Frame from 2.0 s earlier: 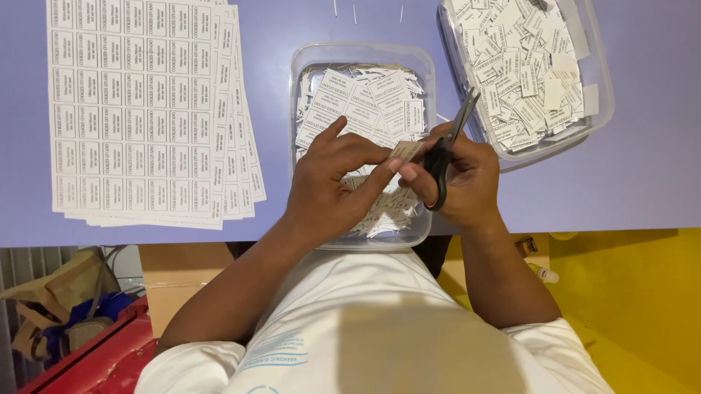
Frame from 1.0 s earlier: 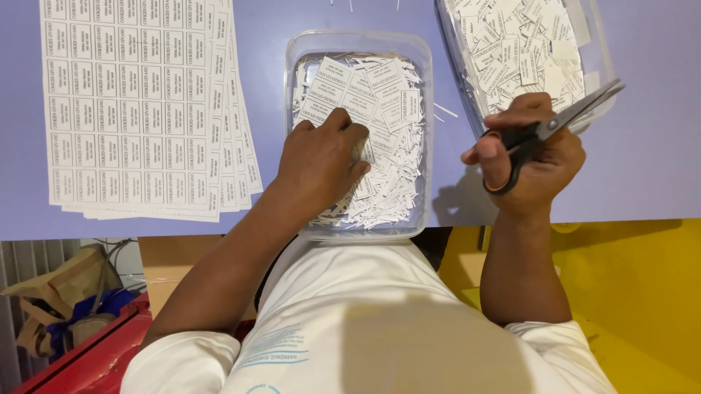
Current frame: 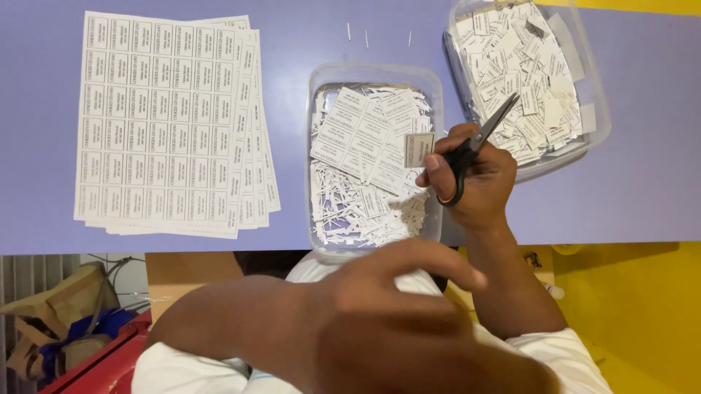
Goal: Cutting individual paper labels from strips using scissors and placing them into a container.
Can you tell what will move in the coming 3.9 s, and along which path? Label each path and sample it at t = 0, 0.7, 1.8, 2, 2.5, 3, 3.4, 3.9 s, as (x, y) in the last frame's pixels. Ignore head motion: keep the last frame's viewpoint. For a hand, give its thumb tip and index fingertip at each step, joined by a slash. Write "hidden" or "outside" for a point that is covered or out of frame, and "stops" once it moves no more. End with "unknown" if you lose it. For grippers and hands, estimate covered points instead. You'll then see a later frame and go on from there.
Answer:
black-handled scissors: (473, 146) (490, 156) (423, 178) (423, 177) (430, 186) (434, 186) (425, 195) (429, 196)
small printed paper label: (419, 150) (427, 161) (416, 128) (413, 127) (420, 145) (428, 153) (413, 151) (407, 142)
left hand: (447, 368)/(427, 355) (413, 171)/(409, 157) (407, 150)/(393, 139) (404, 149)/(390, 137) (415, 162)/(404, 151) (425, 171)/(410, 160) (399, 157)/(393, 152) (410, 152)/(399, 149)
right hand: (430, 156)/(435, 157) (438, 168)/(441, 166) (386, 232)/(402, 209) (386, 226)/(403, 204) (389, 233)/(410, 212) (404, 232)/(417, 202) (393, 243)/(403, 208) (402, 246)/(406, 209)

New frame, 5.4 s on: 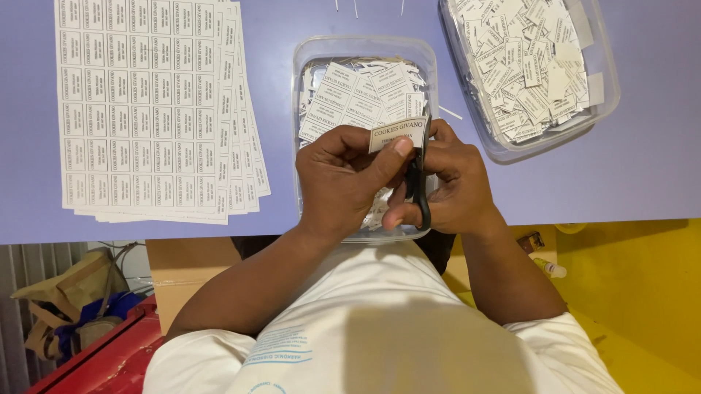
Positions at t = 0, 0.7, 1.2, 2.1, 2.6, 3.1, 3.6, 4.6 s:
small printed paper label: (398, 137) (379, 127) (390, 132) (391, 136) (402, 151) (401, 154) (378, 136) (382, 142)
left hand: (396, 144)/(381, 151) (384, 133)/(382, 126) (394, 148)/(392, 122) (393, 139)/(391, 134) (396, 154)/(394, 159) (402, 159)/(400, 161) (383, 135)/(386, 132) (394, 137)/(390, 137)
right hand: (382, 226)/(399, 199) (379, 239)/(389, 200) (389, 248)/(398, 209) (384, 233)/(400, 204) (389, 242)/(401, 207) (383, 230)/(402, 203) (381, 219)/(399, 196) (383, 237)/(392, 198)

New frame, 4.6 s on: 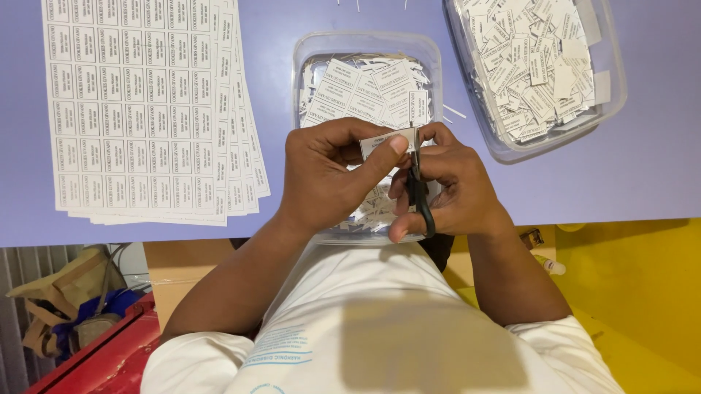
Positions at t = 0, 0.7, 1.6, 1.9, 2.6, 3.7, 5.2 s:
black-handled scissors: (417, 181) (414, 174) (440, 136) (566, 87) (511, 114) (425, 158) (413, 166)
small printed paper label: (388, 146) (384, 144) (390, 153) (492, 85) hidden hidden hidden
small printed paper label: (418, 106) (418, 106) (418, 106) (418, 106) (426, 100) (403, 94) (408, 114)
left hand: (400, 140)/(396, 140) (396, 139)/(396, 138) (387, 128)/(410, 166) (379, 128)/(378, 120) (415, 122)/(413, 87) (390, 111)/(386, 112) (402, 128)/(398, 123)
right hand: (388, 242)/(396, 201) (381, 223)/(397, 195) (403, 151)/(416, 139) (507, 89)/(516, 95) (473, 113)/(480, 122) (383, 191)/(401, 160) (375, 206)/(394, 180)

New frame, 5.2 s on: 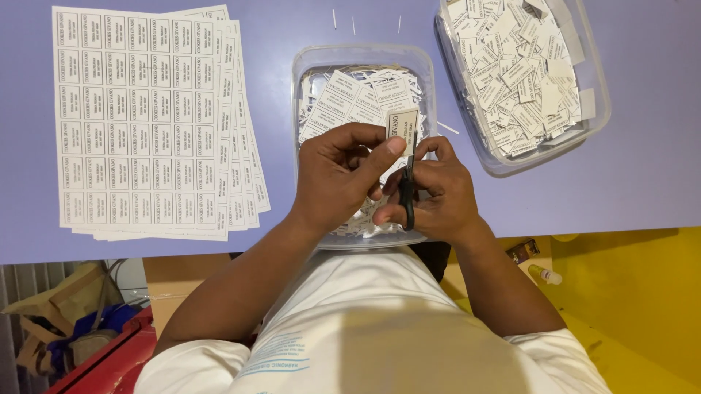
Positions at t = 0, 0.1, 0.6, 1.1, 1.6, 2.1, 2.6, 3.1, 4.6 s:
black-handled scissors: (409, 181) (409, 181) (411, 184) (411, 189) (406, 184) (414, 192) (415, 191) (414, 190) (417, 198)
small printed paper label: (402, 131) (402, 134) (403, 145) (401, 156) (382, 146) (384, 138) (392, 148) (393, 151) (394, 140)
left hand: (397, 146)/(393, 141) (395, 144)/(392, 142) (396, 154)/(393, 153) (394, 164)/(392, 162) (383, 156)/(378, 148) (385, 137)/(380, 132) (392, 153)/(377, 148) (397, 154)/(380, 151) (395, 153)/(387, 122)
right hand: (373, 219)/(390, 194) (375, 223)/(392, 197) (377, 224)/(393, 199) (375, 223)/(395, 199) (374, 219)/(393, 200) (384, 243)/(392, 203) (385, 247)/(392, 207) (380, 238)/(394, 207) (390, 253)/(395, 211)

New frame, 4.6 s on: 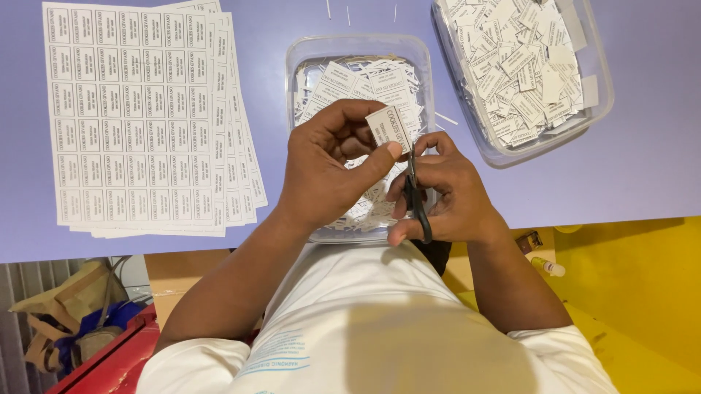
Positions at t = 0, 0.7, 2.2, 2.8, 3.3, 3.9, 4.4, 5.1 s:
small printed paper label: (389, 131) (396, 146) (400, 162) (397, 162) (374, 141) (381, 151) (387, 153) (388, 157)
left hand: (390, 145)/(382, 113) (391, 162)/(390, 111) (398, 162)/(393, 170) (401, 164)/(399, 163) (391, 144)/(394, 136) (391, 152)/(395, 154) (396, 151)/(401, 162) (398, 151)/(403, 168)
right hand: (388, 247)/(392, 204) (395, 260)/(396, 216) (386, 241)/(403, 214) (382, 234)/(404, 212) (383, 226)/(400, 201) (387, 242)/(398, 206) (392, 245)/(403, 209) (392, 242)/(407, 212)

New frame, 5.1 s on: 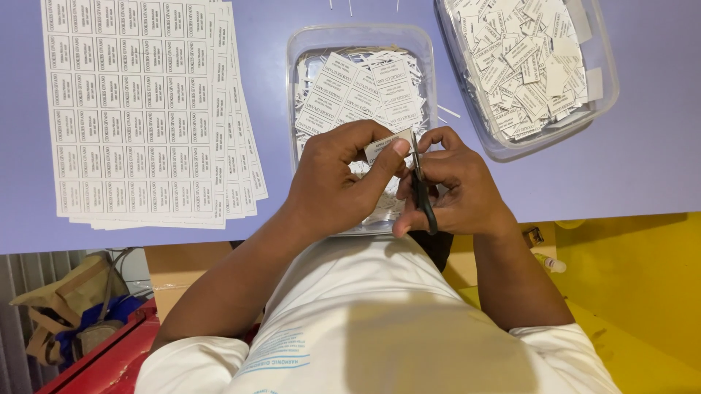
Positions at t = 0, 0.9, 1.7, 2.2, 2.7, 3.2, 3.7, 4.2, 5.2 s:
black-handled scissors: (421, 183) (454, 133) (574, 95) (468, 137) (453, 157) (446, 142) (444, 131) (441, 136) (415, 164)
small printed paper label: (389, 147) (394, 127) hidden hidden hidden hidden hidden hidden hidden
small printed paper label: hidden hidden hidden hidden (373, 175) (393, 150) (385, 144) (401, 131) (398, 104)
left hand: (398, 141)/(403, 158) (377, 129)/(407, 123) (374, 139)/(362, 130) (353, 185)/(346, 165) (362, 180)/(365, 172) (372, 152)/(373, 131) (390, 156)/(385, 145) (396, 146)/(392, 147) (395, 116)/(392, 127)
right hand: (392, 234)/(407, 204) (410, 158)/(424, 134) (530, 85)/(561, 86) (416, 140)/(443, 126) (412, 170)/(425, 150) (406, 161)/(415, 151) (403, 152)/(411, 154) (400, 158)/(410, 158) (382, 215)/(394, 186)

